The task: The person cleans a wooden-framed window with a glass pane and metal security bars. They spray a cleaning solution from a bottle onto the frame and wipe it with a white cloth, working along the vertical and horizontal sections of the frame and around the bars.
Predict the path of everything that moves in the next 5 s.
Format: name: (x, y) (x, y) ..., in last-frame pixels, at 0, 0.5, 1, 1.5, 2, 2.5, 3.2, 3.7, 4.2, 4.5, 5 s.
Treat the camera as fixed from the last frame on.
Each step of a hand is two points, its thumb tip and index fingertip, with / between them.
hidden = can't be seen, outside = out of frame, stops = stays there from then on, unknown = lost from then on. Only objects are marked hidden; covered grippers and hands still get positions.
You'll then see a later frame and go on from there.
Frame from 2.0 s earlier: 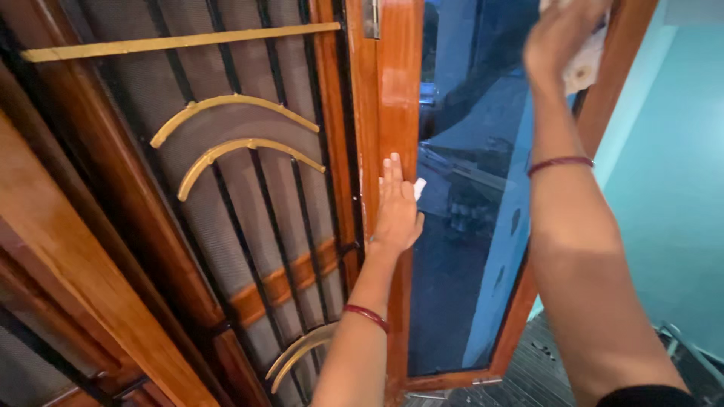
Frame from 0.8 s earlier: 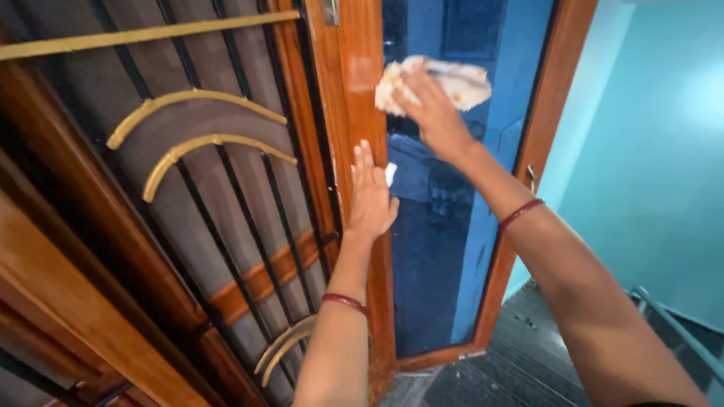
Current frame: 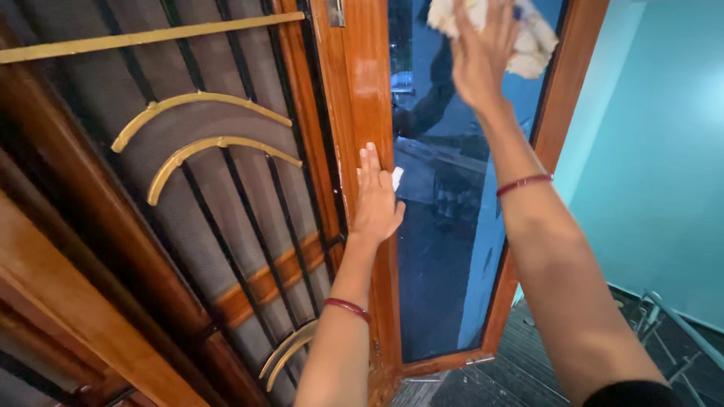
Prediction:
stained white cloth: (503, 29) (428, 204) (440, 192) (523, 67) (435, 248) (481, 168) (512, 187) (472, 291) (480, 80) (448, 84) (427, 243)
right hand: (459, 43)/(457, 1) (414, 227)/(399, 207) (463, 213)/(444, 192) (496, 81)/(497, 50) (429, 266)/(419, 247) (494, 191)/(489, 168) (469, 200)/(493, 179) (459, 292)/(467, 281) (445, 105)/(464, 81) (415, 108)/(410, 85) (407, 262)/(403, 253)

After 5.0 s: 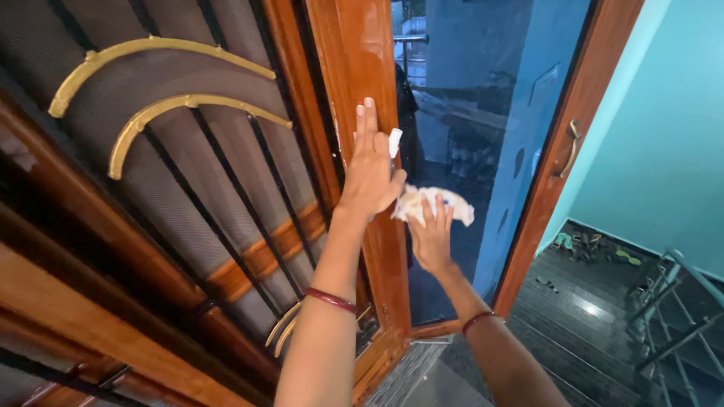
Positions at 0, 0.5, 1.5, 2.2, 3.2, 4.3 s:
stained white cloth: (434, 206) (443, 260) (454, 240) (442, 248) (498, 215) hidden
small clear spray bottle with white nozzle: (394, 150) (396, 151) (395, 153) (354, 174) (304, 108) (283, 226)
left hand: (398, 170)/(386, 147) (402, 169)/(390, 147) (402, 169)/(388, 148) (365, 153)/(325, 89) (305, 74)/(250, 8) (297, 223)/(257, 187)
right hand: (412, 226)/(408, 216) (459, 286)/(440, 271) (450, 261)/(435, 243) (448, 267)/(446, 245) (493, 241)/(501, 218) unknown

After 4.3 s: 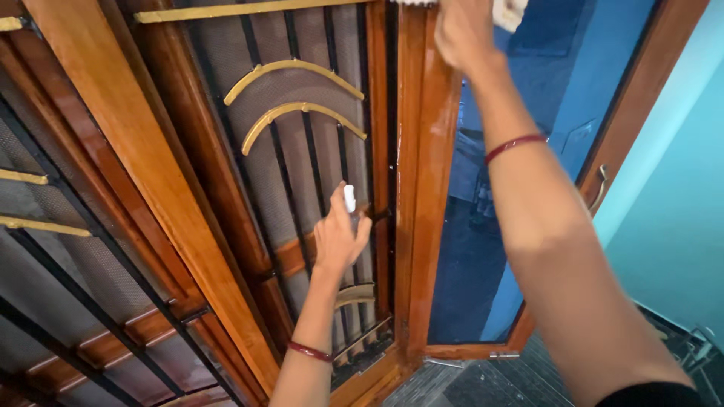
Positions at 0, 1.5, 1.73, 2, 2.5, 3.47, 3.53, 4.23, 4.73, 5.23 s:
stained white cloth: hidden (533, 93) (605, 47) (521, 78) (470, 237) (546, 92) (563, 100) (500, 270) (563, 182) (662, 42)
small clear spray bottle with white nozzle: (353, 215) (329, 226) (331, 228) (329, 230) (328, 228) (329, 233) stops
left hand: (363, 215)/(339, 180) (338, 227)/(325, 213) (339, 228)/(326, 210) (338, 230)/(326, 214) (336, 226)/(323, 212) (337, 230)/(325, 219) (336, 229)/(324, 219) (334, 230)/(319, 220) stops

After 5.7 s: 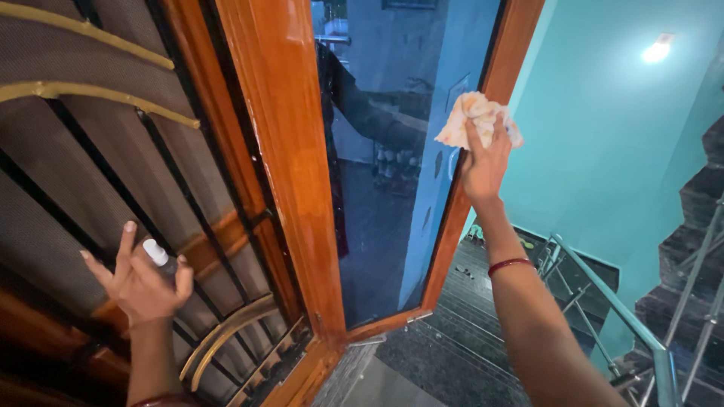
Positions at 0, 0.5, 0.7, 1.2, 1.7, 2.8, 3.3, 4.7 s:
stained white cloth: (477, 120) (526, 163) (489, 149) (487, 143) (470, 183) (458, 248) (444, 148) (383, 115)
right hand: (476, 145)/(468, 120) (541, 159)/(527, 153) (495, 149)/(503, 147) (474, 147)/(507, 133) (463, 190)/(484, 181) (447, 253)/(461, 244) (442, 171)/(457, 148) (350, 135)/(360, 102)

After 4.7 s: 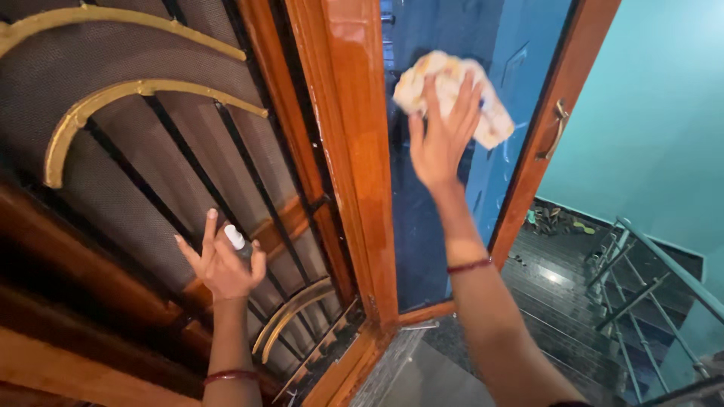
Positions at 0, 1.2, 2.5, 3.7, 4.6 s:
stained white cloth: (452, 95) (435, 306) (470, 342) (505, 322) (449, 264)
small clear spray bottle with white nozzle: (243, 250) (243, 252) (375, 332) (395, 321) (299, 253)
left hand: (251, 240)/(230, 231) (251, 243)/(217, 227) (387, 332)/(365, 314) (403, 323)/(389, 300) (302, 244)/(270, 222)
right hand: (416, 118)/(429, 82) (439, 309)/(440, 301) (476, 356)/(476, 330) (503, 326)/(511, 309) (439, 276)/(436, 264)

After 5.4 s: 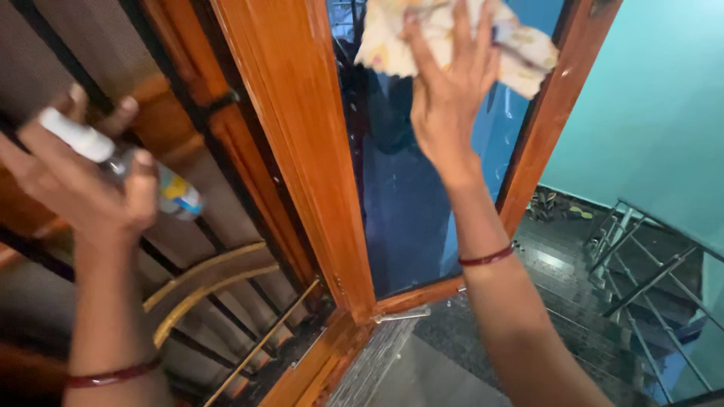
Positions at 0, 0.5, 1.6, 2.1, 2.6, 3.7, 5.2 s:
stained white cloth: (452, 40) (388, 217) (432, 233) (319, 122) (305, 113) (347, 258) (484, 247)
small clear spray bottle with white nozzle: (134, 170) (106, 135) (112, 171) (106, 191) (112, 189) (121, 170) (125, 181)
left hand: (138, 150)/(57, 105) (61, 112)/(52, 96) (67, 149)/(32, 130) (67, 170)/outside (76, 163)/(18, 136) (65, 147)/(32, 135) (90, 154)/(82, 164)
right hand: (424, 74)/(405, 29) (386, 242)/(362, 226) (439, 255)/(416, 234) (341, 148)/(322, 127) (264, 159)/(246, 142) (355, 280)/(330, 266) (500, 254)/(495, 242)

